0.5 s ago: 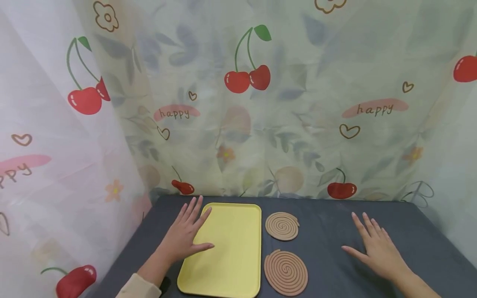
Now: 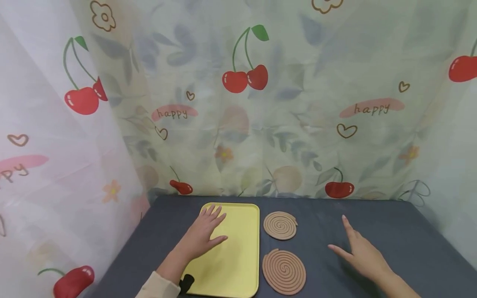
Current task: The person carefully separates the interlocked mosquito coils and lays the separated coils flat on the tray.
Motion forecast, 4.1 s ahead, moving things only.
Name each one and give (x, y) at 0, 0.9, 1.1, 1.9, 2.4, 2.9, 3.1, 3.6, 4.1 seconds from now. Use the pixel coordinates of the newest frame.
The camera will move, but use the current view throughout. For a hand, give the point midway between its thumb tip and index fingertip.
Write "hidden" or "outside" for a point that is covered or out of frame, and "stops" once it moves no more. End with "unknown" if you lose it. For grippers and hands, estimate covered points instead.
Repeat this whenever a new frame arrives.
left hand: (227, 223) (260, 242) (265, 244) (275, 259) (278, 266) (277, 265) (276, 262) (270, 250) (271, 248)
right hand: (332, 227) (311, 245) (306, 248) (298, 257) (299, 260) stops

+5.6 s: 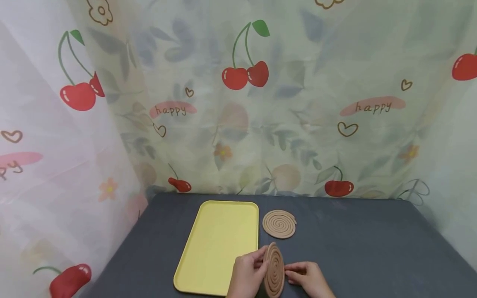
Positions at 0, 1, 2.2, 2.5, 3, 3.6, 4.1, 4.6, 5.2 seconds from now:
right hand: (282, 266) (277, 239) (278, 244) (280, 245) (282, 249) (283, 257) stops

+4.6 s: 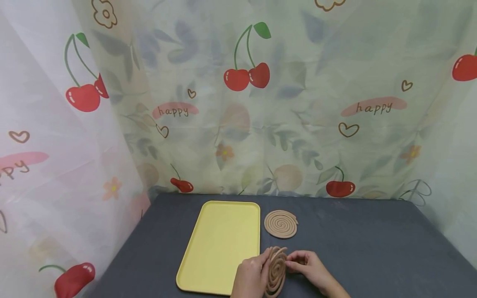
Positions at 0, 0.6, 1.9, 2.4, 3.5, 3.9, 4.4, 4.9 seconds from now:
left hand: (271, 251) (271, 251) (272, 251) (268, 250) (260, 250) (261, 250) stops
right hand: (283, 258) (283, 258) (284, 259) (285, 260) (289, 262) stops

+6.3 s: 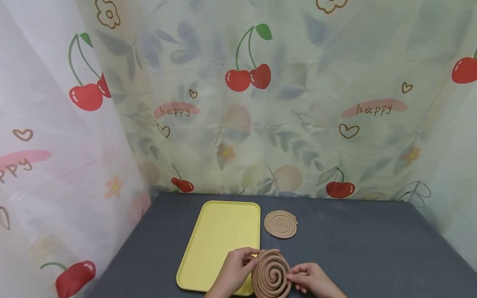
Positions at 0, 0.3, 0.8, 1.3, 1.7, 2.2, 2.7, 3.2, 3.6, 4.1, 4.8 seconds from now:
brown spiral mosquito coil: (271, 274) (270, 274) (271, 275) (270, 275) (268, 276) (266, 275) (252, 263) (245, 246) (238, 235) (228, 222) (217, 215)
brown spiral mosquito coil: (274, 274) (274, 274) (277, 274) (280, 271) stops
left hand: (261, 252) (262, 252) (261, 253) (258, 256) (255, 258) (254, 256) (239, 241) (231, 228) (224, 220) (213, 211) (203, 207)
right hand: (285, 271) (286, 271) (290, 270) (293, 267) stops

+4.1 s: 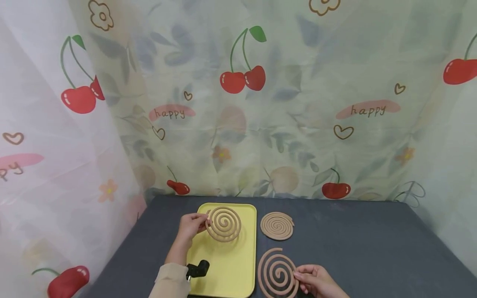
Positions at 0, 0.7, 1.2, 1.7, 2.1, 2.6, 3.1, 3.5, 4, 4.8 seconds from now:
brown spiral mosquito coil: (224, 224) (213, 218) (209, 218) stops
brown spiral mosquito coil: (278, 274) (278, 274) (278, 275) (278, 274) (278, 275) (277, 275) (277, 275) (277, 275) (279, 270) (267, 241)
left hand: (209, 213) (199, 210) (195, 210) (196, 213) (195, 210) (195, 210) (194, 212) stops
right hand: (293, 270) (292, 270) (292, 270) (292, 270) (292, 270) (292, 270) (292, 271) (291, 270) (292, 267) (280, 238)

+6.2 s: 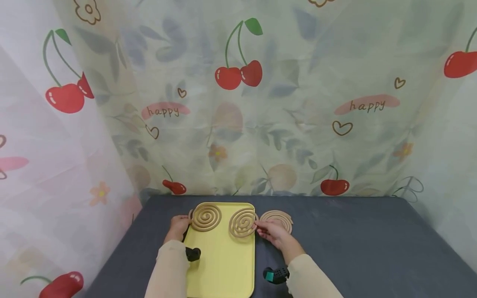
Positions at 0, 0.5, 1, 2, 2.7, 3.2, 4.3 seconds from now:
left hand: (192, 216) (192, 216) (192, 216) (192, 216) (194, 214) (194, 215) (192, 206)
right hand: (254, 221) (253, 219) (250, 218) (251, 217) (250, 218) (250, 215) (270, 211)

